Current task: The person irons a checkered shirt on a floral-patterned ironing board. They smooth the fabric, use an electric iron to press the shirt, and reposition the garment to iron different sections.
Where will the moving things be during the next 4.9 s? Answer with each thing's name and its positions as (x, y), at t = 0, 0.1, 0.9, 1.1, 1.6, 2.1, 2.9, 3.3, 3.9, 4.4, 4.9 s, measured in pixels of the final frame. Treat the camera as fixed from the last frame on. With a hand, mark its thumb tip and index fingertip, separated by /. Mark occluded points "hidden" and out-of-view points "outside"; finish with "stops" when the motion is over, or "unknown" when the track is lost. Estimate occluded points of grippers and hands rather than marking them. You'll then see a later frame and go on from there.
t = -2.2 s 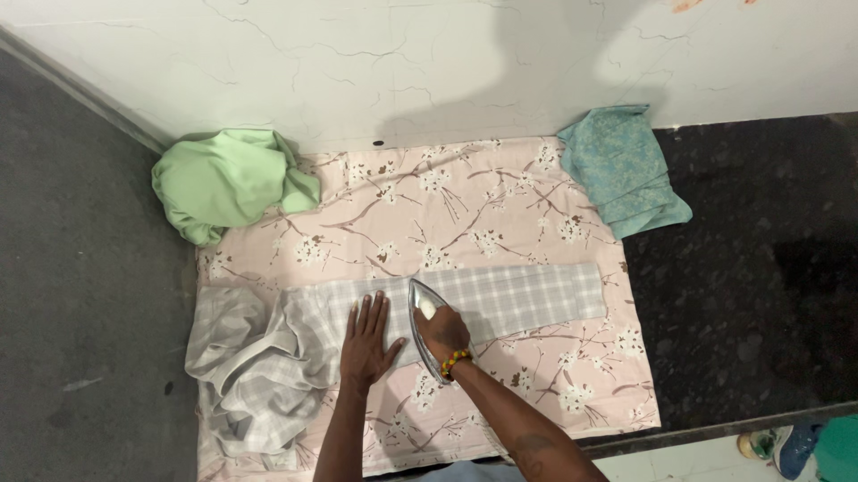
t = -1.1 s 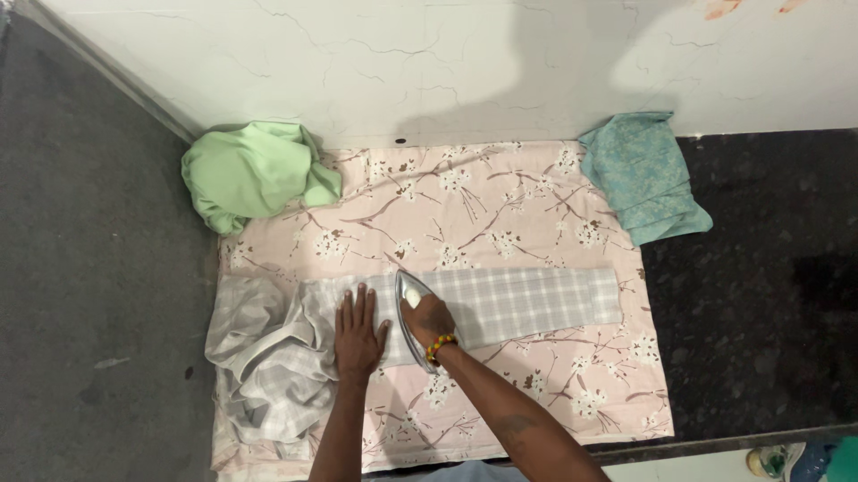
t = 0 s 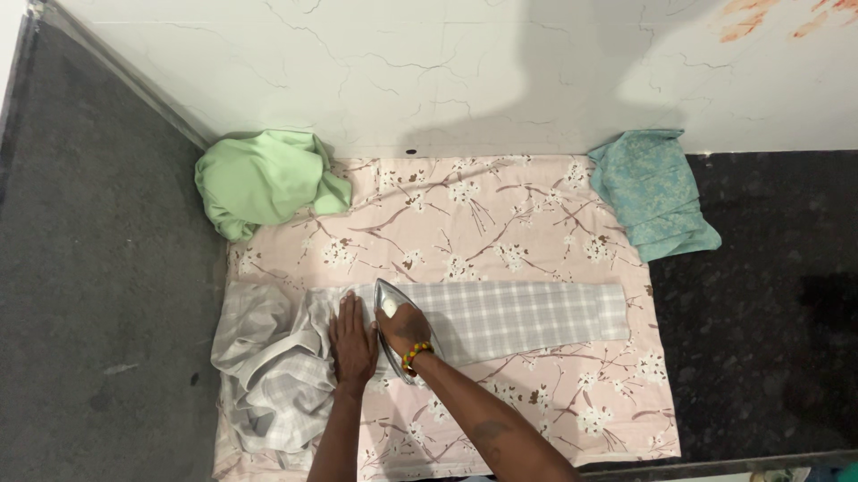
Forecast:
white electric iron: (398, 329) (398, 330) (383, 342) (379, 336) (391, 336) (422, 331) (487, 332) (520, 330) (564, 323) (580, 321) (614, 340)
left hand: (375, 322)/(357, 297) (374, 322)/(357, 297) (351, 319)/(336, 296) (347, 320)/(332, 297) (354, 320)/(337, 296) (399, 327)/(379, 298) (401, 325)/(379, 296) stops
right hand: (377, 312)/(396, 323) (375, 313)/(395, 324) (354, 326)/(377, 334) (349, 321)/(373, 329) (369, 324)/(387, 332) (408, 315)/(421, 325) (478, 310)/(492, 324) (516, 306)/(524, 322) (563, 296)/(570, 312) (580, 291)/(589, 308) (626, 302)/(620, 329)

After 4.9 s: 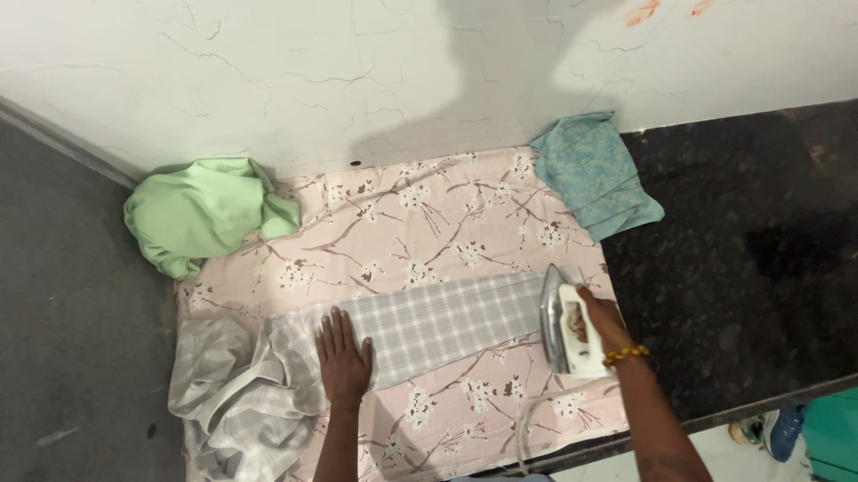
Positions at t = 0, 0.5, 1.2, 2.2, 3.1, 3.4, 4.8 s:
white electric iron: (571, 325) (641, 250) (572, 230) (586, 260) stops
grey checkered shirt: (299, 364) (299, 364) (299, 364) (299, 364) (286, 367) (293, 371) (372, 356)
left hand: (368, 338)/(342, 312) (366, 339)/(341, 313) (364, 338)/(338, 312) (359, 366)/(339, 338) (249, 395)/(236, 383) (147, 477)/(139, 452) (103, 304)/(115, 250)
right hand: (580, 287)/(579, 314) (654, 235)/(638, 243) (600, 231)/(586, 233) (576, 338)/(584, 334) (576, 343)/(596, 335) (567, 346)/(595, 326) (380, 347)/(403, 319)

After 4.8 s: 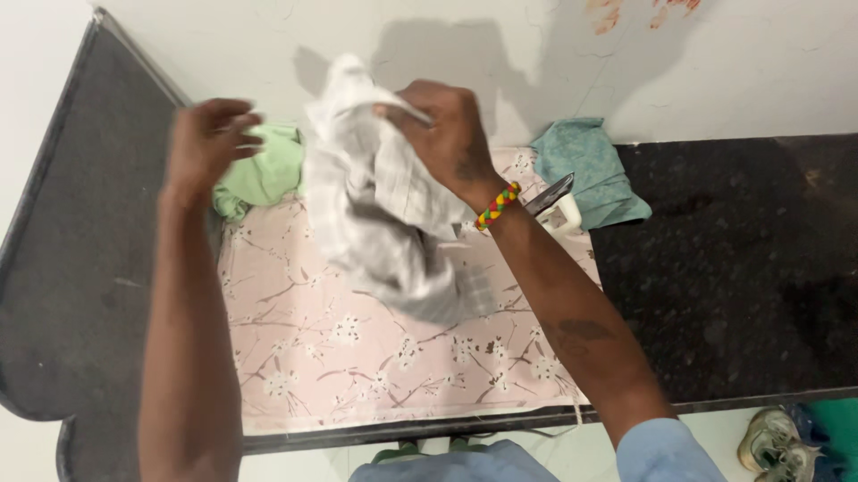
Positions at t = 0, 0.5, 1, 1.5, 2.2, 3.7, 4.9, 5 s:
grey checkered shirt: (382, 201) (389, 226) (293, 119) (231, 167) (291, 239) (295, 244) (290, 207) (299, 207)
left hand: (244, 119)/(253, 99) (360, 157)/(348, 132) outside unknown
right hand: (380, 112)/(396, 118) (406, 153)/(432, 147) (434, 135)/(440, 119) (435, 171)/(442, 163) (501, 244)/(498, 244) (491, 254)/(484, 229) (493, 186)/(502, 187) (518, 195)/(525, 197)

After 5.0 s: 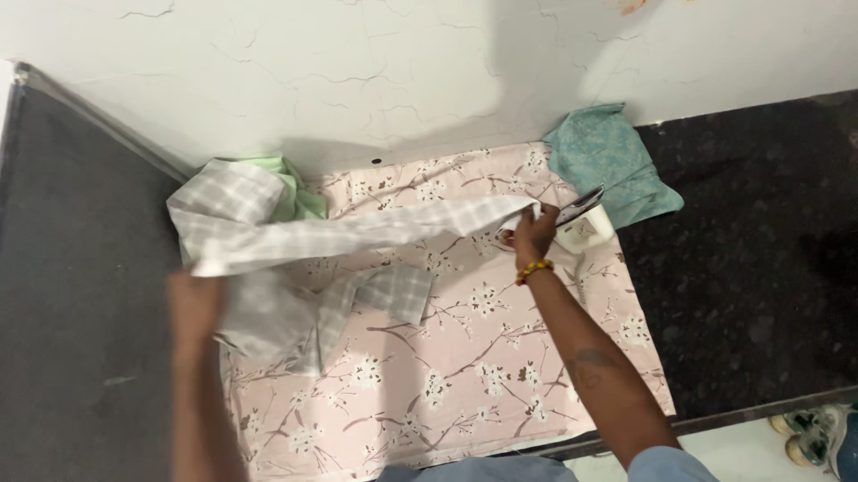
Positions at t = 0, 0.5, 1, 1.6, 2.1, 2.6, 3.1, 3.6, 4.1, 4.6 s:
grey checkered shirt: (282, 254) (310, 272) (311, 270) (269, 248) (290, 298) (304, 313) (301, 336) (302, 336) (312, 341) (316, 334)
left hand: (222, 269)/(217, 280) (377, 304)/(368, 299) (367, 301)/(369, 299) (212, 286)/(205, 287) (238, 343)/(230, 334) (283, 391)/(291, 369) (282, 423)/(304, 391) (357, 410)/(355, 387) (341, 426)/(342, 411) (337, 433)/(346, 408)
right hand: (522, 207)/(530, 208) (517, 237)/(521, 237) (519, 237)/(523, 239) (498, 234)/(504, 228) (572, 255)/(576, 249) (603, 281)/(591, 273) (575, 300)/(567, 289) (572, 298)/(583, 277) (582, 293)/(588, 286) (585, 281)/(588, 275)

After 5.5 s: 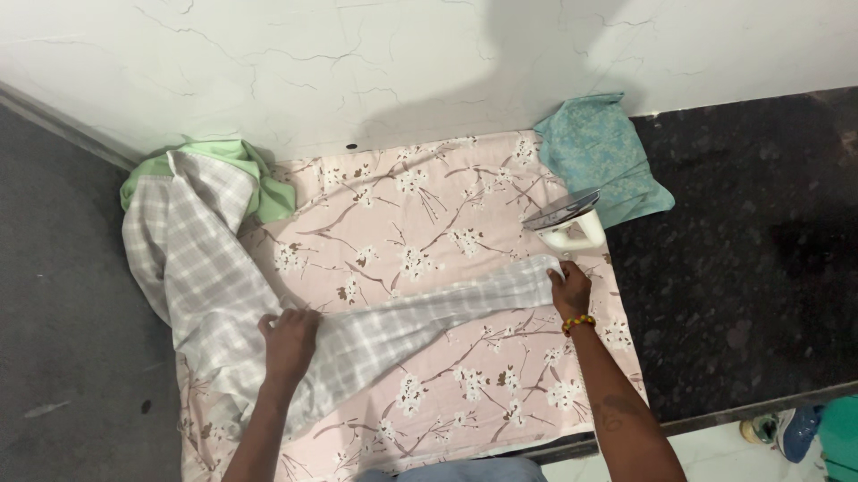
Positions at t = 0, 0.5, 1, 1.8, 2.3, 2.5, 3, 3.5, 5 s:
grey checkered shirt: (255, 328) (247, 323) (246, 331) (260, 334) (267, 336) (264, 340) (270, 347) (271, 350) (267, 334)
left hand: (312, 326)/(316, 320) (303, 311)/(307, 308) (334, 356)/(332, 343) (303, 414)/(302, 387) (284, 426)/(287, 405) (283, 438)/(289, 410) (294, 435)/(295, 411) (291, 439)/(292, 415) (335, 327)/(330, 326)
right hand: (548, 271)/(556, 270) (548, 260)/(556, 274) (521, 280)/(536, 270) (540, 311)/(548, 298) (567, 270)/(573, 271) (557, 272)/(559, 267) (548, 325)/(553, 286) (560, 323)/(564, 312) (546, 307)/(553, 299)

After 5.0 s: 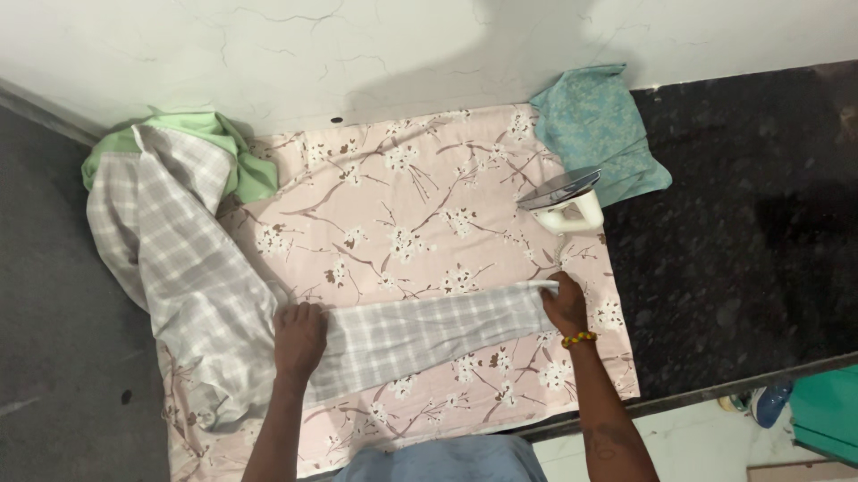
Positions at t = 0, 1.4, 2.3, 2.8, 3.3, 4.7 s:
grey checkered shirt: (252, 325) (246, 332) (232, 323) (237, 325) (234, 333) (242, 330)
left hand: (324, 316)/(318, 315) (312, 317)/(307, 319) (294, 319)/(289, 315) (294, 324)/(290, 316) (342, 390)/(328, 373) (380, 337)/(349, 300)
right hand: (540, 291)/(548, 283) (532, 291)/(539, 293) (506, 234)/(514, 236) (514, 228)/(527, 236) (515, 239)/(525, 242) (452, 285)/(461, 245)

